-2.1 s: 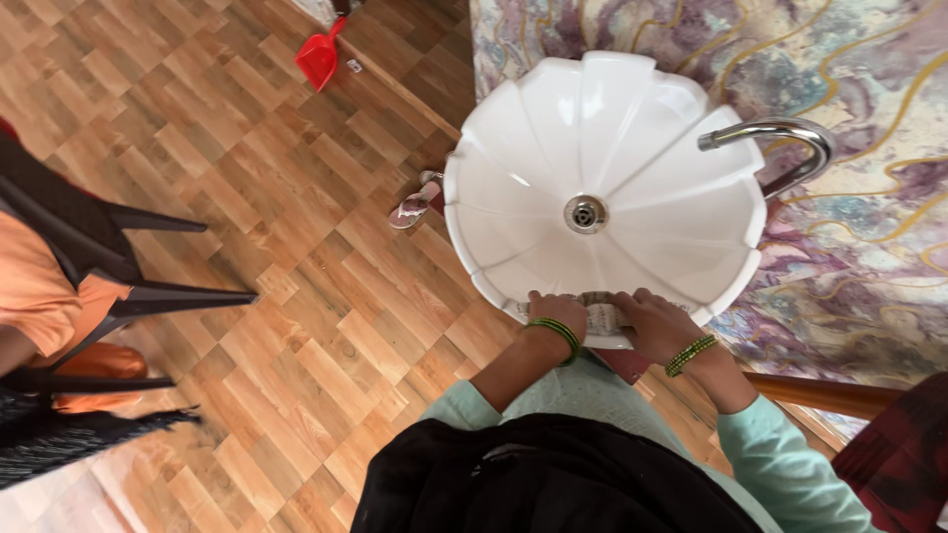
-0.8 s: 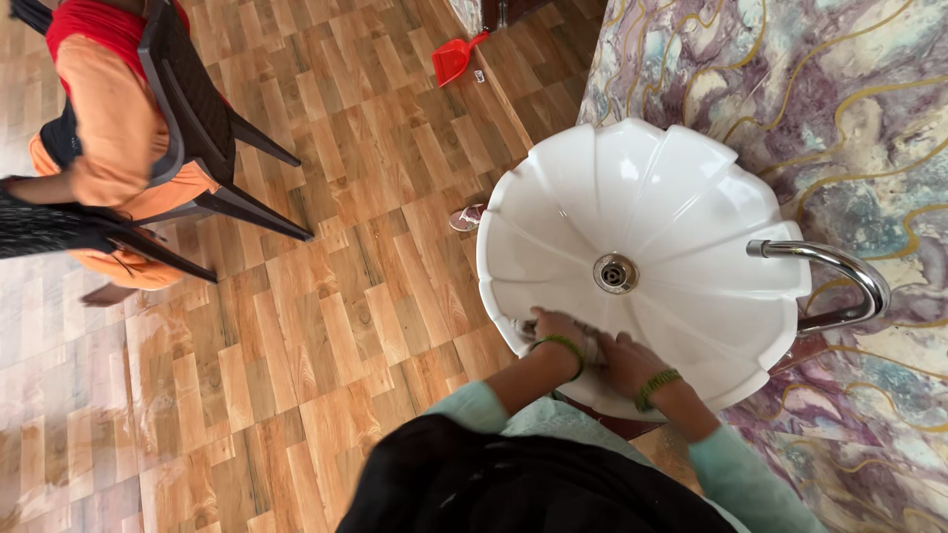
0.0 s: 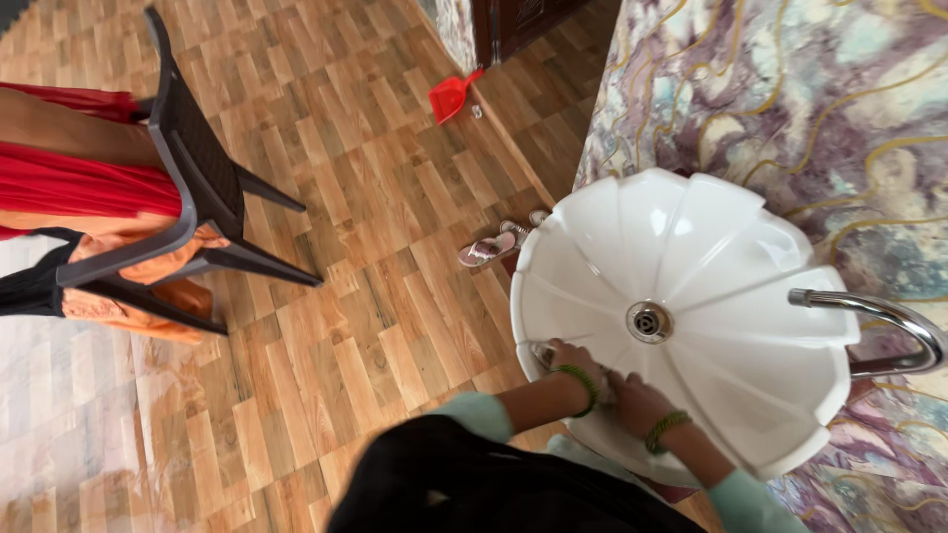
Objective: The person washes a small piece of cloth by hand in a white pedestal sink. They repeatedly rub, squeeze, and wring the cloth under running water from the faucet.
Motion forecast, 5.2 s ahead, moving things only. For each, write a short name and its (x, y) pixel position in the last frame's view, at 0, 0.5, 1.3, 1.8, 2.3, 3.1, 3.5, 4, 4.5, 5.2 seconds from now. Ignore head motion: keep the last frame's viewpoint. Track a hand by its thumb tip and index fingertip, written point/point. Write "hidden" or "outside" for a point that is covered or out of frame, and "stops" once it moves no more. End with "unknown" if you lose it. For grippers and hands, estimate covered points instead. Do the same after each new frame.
small grey checked cloth: (604, 385) (626, 318) (631, 293) (623, 308) (634, 300) (572, 350) (607, 334) (577, 355) (597, 346) (596, 346)
left hand: (585, 393)/(583, 376) (618, 330)/(616, 309) (613, 299)/(613, 294) (599, 316)/(603, 315) (607, 307)/(610, 306) (548, 336)/(557, 335) (591, 330)/(591, 329) (558, 345)/(558, 341) (582, 338)/(585, 329) (581, 335)/(584, 334)
right hand: (608, 402)/(609, 373) (631, 342)/(635, 314) (633, 304)/(631, 283) (633, 333)/(629, 310) (639, 326)/(638, 308) (579, 371)/(587, 339) (599, 349)/(615, 328) (579, 376)/(593, 352) (594, 359)/(606, 347) (584, 346)/(604, 351)

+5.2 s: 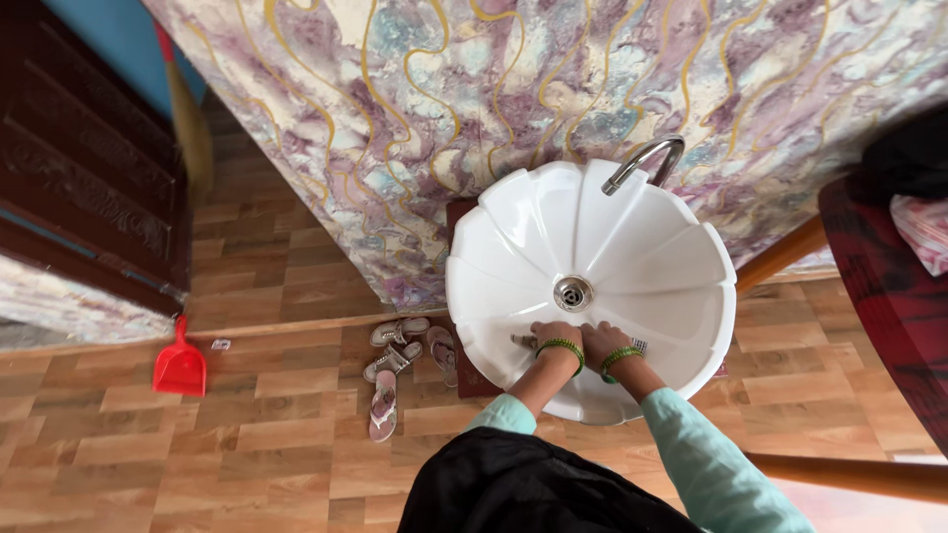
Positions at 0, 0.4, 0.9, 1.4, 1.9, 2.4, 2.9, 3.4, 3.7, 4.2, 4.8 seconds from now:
small grey checked cloth: (582, 339) (578, 376) (579, 370) (573, 346) (577, 370) (569, 330) (551, 386) (555, 344) (548, 389) (561, 349) (560, 337)
left hand: (570, 347)/(567, 345) (554, 375)/(554, 373) (559, 379)/(555, 371) (555, 351)/(552, 345) (552, 369)/(554, 366) (553, 321)/(552, 321) (522, 385)/(522, 380) (533, 339)/(532, 338) (524, 395)/(525, 386) (541, 352)/(539, 346) (545, 336)/(542, 333)
right hand: (580, 349)/(586, 334) (602, 383)/(593, 362) (599, 380)/(592, 360) (585, 357)/(585, 339) (600, 383)/(594, 363) (572, 335)/(580, 323) (577, 403)/(572, 380) (572, 352)/(574, 337) (574, 410)/(573, 385) (579, 362)/(579, 345) (570, 347)/(574, 328)

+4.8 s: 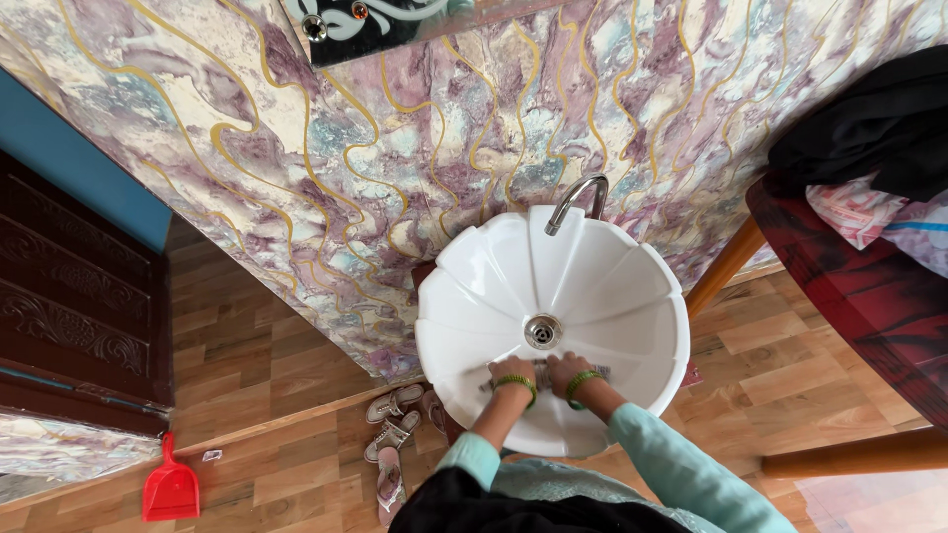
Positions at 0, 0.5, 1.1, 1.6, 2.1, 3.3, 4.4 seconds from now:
small grey checked cloth: (542, 375) (559, 421) (549, 415) (548, 363) (558, 405) (545, 374) (555, 383)
left hand: (528, 377)/(524, 374) (537, 431)/(536, 421) (522, 424)/(528, 411) (536, 368)/(532, 362) (538, 404)/(537, 404) (529, 380)/(525, 377) (542, 391)/(530, 387)
right hand: (553, 384)/(554, 364) (589, 432)/(579, 406) (573, 425)/(564, 405) (560, 371)/(562, 357) (584, 410)/(571, 390) (564, 378)/(560, 365) (567, 380)/(557, 367)

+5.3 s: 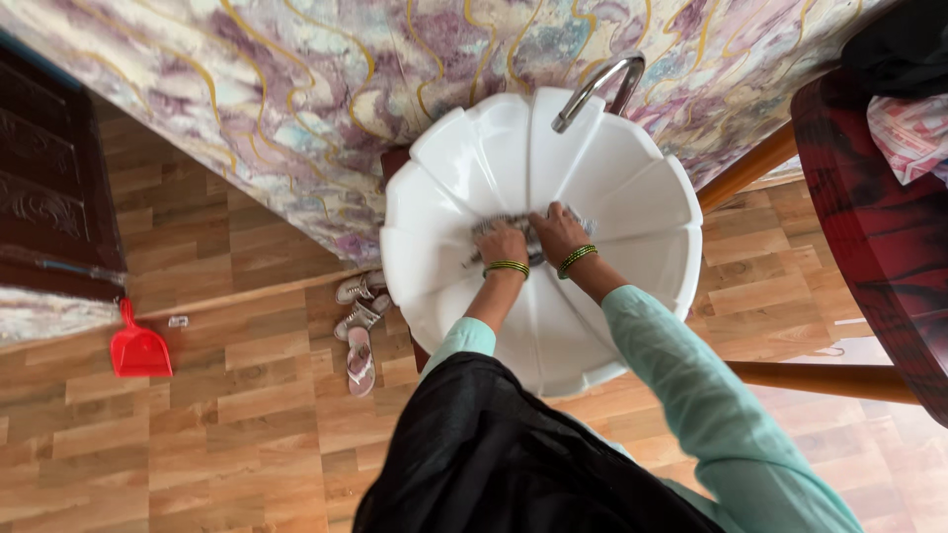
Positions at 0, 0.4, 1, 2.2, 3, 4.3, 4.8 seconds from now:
small grey checked cloth: (529, 232) (540, 254) (531, 222) (525, 201) (528, 230) (529, 234) (523, 213)
left hand: (512, 238)/(506, 237) (526, 255)/(525, 255) (520, 238)/(516, 235) (513, 237)/(509, 233) (519, 256)/(517, 251) (517, 252)/(513, 250) (512, 240)/(511, 228)
right hand: (544, 236)/(534, 224) (554, 255)/(538, 250) (553, 247)/(538, 231) (537, 243)/(528, 217) (546, 263)/(529, 242) (549, 263)/(537, 251) (541, 250)/(529, 234)

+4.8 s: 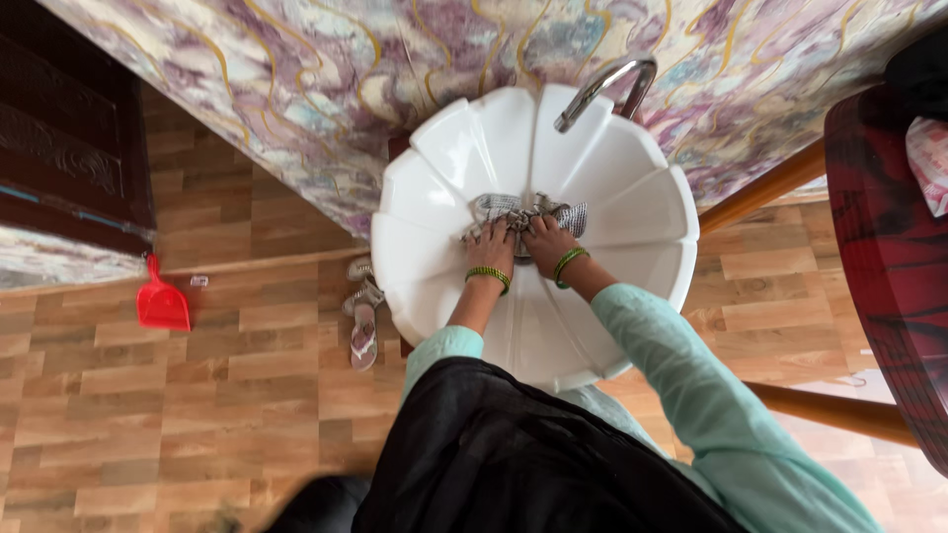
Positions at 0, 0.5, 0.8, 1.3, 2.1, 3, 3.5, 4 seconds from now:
small grey checked cloth: (523, 216) (518, 208) (521, 228) (517, 210) (520, 209) (531, 244) (524, 212) (520, 207)
left hand: (509, 242)/(511, 230) (500, 237)/(502, 224) (510, 253)/(511, 243) (499, 244)/(504, 219) (504, 249)/(509, 226) (514, 261)/(515, 253) (509, 249)/(511, 225) (500, 238)/(503, 221)
right hand: (537, 254)/(527, 237) (536, 241)/(520, 220) (541, 265)/(532, 251) (535, 246)/(522, 220) (540, 260)/(525, 231) (546, 278)/(526, 254) (543, 256)/(526, 230) (540, 253)/(522, 225)

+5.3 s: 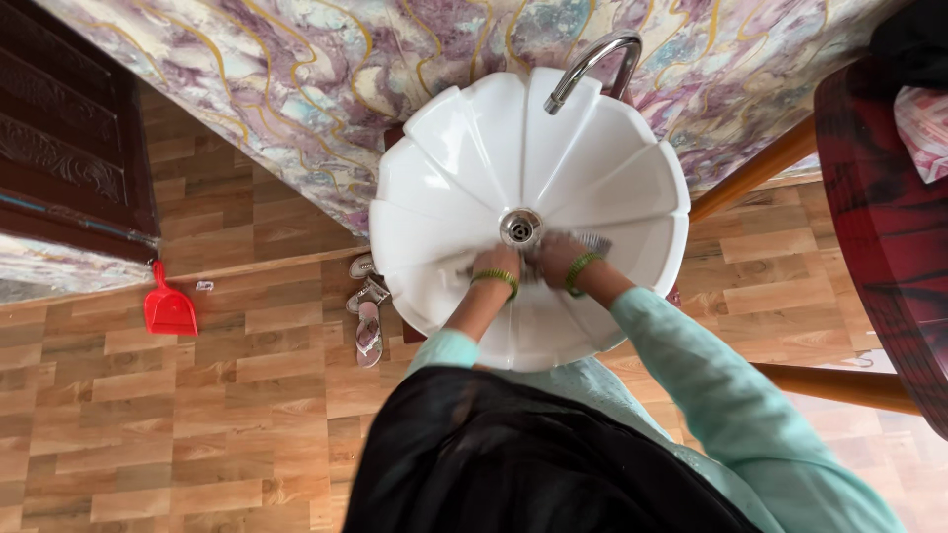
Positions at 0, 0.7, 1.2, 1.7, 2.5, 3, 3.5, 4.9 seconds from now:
small grey checked cloth: (530, 259) (509, 151) (522, 195) (514, 183) (518, 193) (529, 263) (523, 232) (525, 211)
left hand: (512, 261)/(509, 262) (491, 171)/(489, 166) (505, 220)/(507, 212) (495, 215)/(496, 206) (494, 222)/(500, 204) (518, 276)/(515, 265) (507, 246)/(509, 231) (511, 246)/(513, 229)
right hand: (543, 279)/(532, 267) (523, 180)/(510, 158) (540, 229)/(523, 212) (531, 217)/(519, 197) (538, 231)/(518, 207) (547, 265)/(535, 263) (545, 257)/(525, 237) (543, 241)/(527, 224)

